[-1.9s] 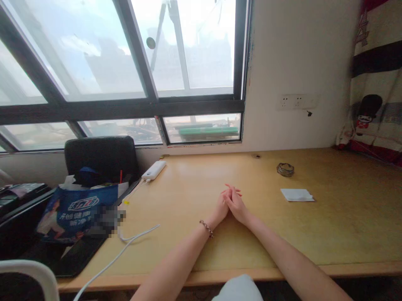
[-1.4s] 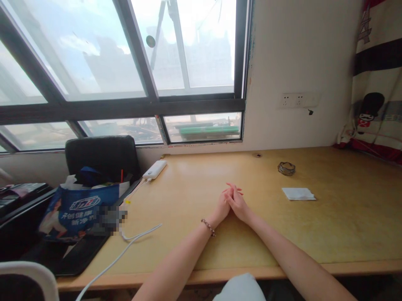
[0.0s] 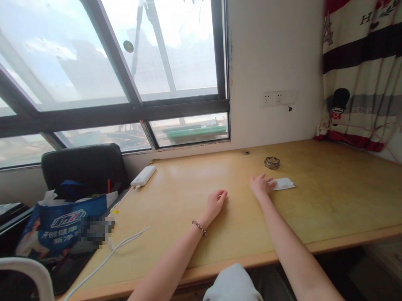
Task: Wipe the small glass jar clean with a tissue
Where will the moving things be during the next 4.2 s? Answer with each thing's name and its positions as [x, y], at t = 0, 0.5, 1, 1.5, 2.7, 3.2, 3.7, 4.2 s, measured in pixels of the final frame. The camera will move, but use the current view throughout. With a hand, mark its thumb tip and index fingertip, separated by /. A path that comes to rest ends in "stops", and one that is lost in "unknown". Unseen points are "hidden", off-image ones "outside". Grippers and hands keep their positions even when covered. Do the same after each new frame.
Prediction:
white tissue: [283, 184] [221, 184] [217, 191] [217, 190] [218, 191] [210, 192] [208, 193] [205, 196]
small round glass jar: [272, 163] [272, 163] [272, 163] [272, 163] [220, 160] [175, 174] stops
left hand: [227, 193]/[230, 195] [225, 192]/[228, 188] [257, 184]/[258, 190] [291, 177]/[291, 165] [223, 166]/[221, 161] [179, 179]/[178, 174] stops
right hand: [253, 176]/[265, 175] [223, 192]/[221, 193] [213, 198]/[212, 201] [214, 197]/[215, 200] [212, 203]/[207, 198] [212, 205]/[207, 201] [212, 207]/[206, 203] [210, 208]/[206, 208]

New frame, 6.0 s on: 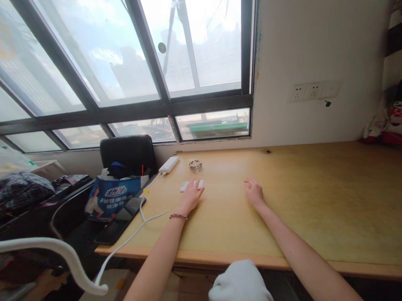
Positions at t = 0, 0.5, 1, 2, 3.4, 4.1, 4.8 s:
left hand: [203, 190]/[201, 182] [202, 191]/[202, 192] unknown
right hand: [247, 185]/[243, 182] [246, 185]/[243, 183] [248, 184]/[244, 183] [246, 178]/[242, 170] [242, 182]/[240, 172] stops

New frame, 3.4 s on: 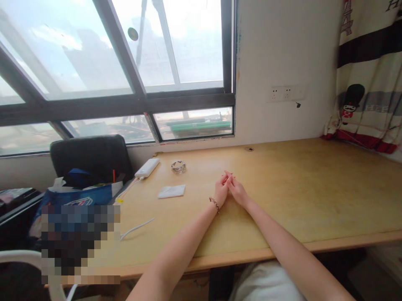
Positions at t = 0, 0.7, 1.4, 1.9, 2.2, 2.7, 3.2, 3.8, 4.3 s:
white tissue: [171, 191] [171, 191] [171, 191] [171, 191] [186, 180] [229, 179] [229, 182] stops
left hand: [231, 178]/[233, 174] [229, 177]/[233, 175] [230, 179]/[236, 178] [213, 178]/[205, 172] [211, 180]/[205, 175] [229, 188]/[229, 185] [227, 184]/[225, 184] [223, 177]/[225, 181] [221, 177]/[224, 174]
right hand: [228, 181]/[225, 171] [226, 181]/[225, 172] [228, 181]/[226, 173] [236, 175]/[235, 172] [234, 176]/[234, 174] [237, 177]/[239, 174] [237, 178]/[237, 175] [236, 177]/[238, 175] [240, 175]/[239, 174]

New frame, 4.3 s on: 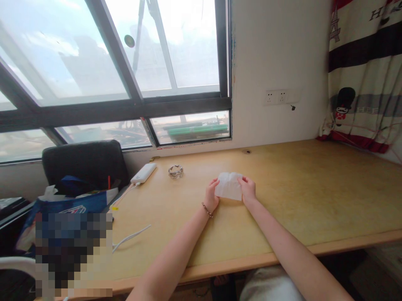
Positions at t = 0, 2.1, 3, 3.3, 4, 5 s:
white tissue: [229, 186] [224, 184] [224, 180] [226, 179] [231, 176] [237, 183]
small round glass jar: [176, 171] [176, 171] [176, 171] [175, 171] [190, 167] [232, 178]
left hand: [219, 180]/[222, 178] [218, 179]/[224, 178] [217, 177]/[218, 180] [183, 173]/[178, 169] [196, 174]/[195, 171] [231, 189]/[221, 172]
right hand: [239, 179]/[238, 178] [231, 173]/[236, 162] [230, 180]/[230, 182] unknown

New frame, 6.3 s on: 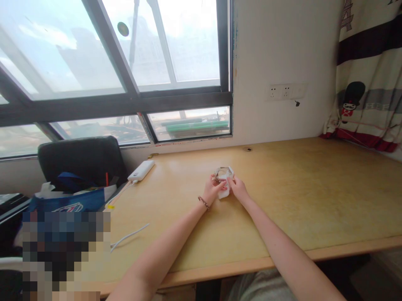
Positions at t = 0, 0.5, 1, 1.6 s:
right hand: [228, 178]/[227, 178] [231, 177]/[232, 183] [228, 184]/[227, 185] [229, 182]/[229, 189]

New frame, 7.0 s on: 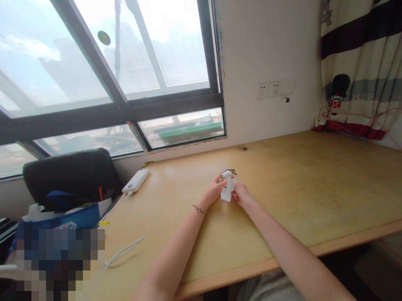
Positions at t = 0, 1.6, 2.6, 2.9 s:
left hand: [228, 181]/[231, 173] [224, 178]/[231, 175] [221, 175]/[231, 176] [219, 174]/[231, 177]
right hand: [229, 182]/[227, 187] [234, 178]/[233, 181] [231, 180]/[229, 184] [233, 179]/[235, 179]

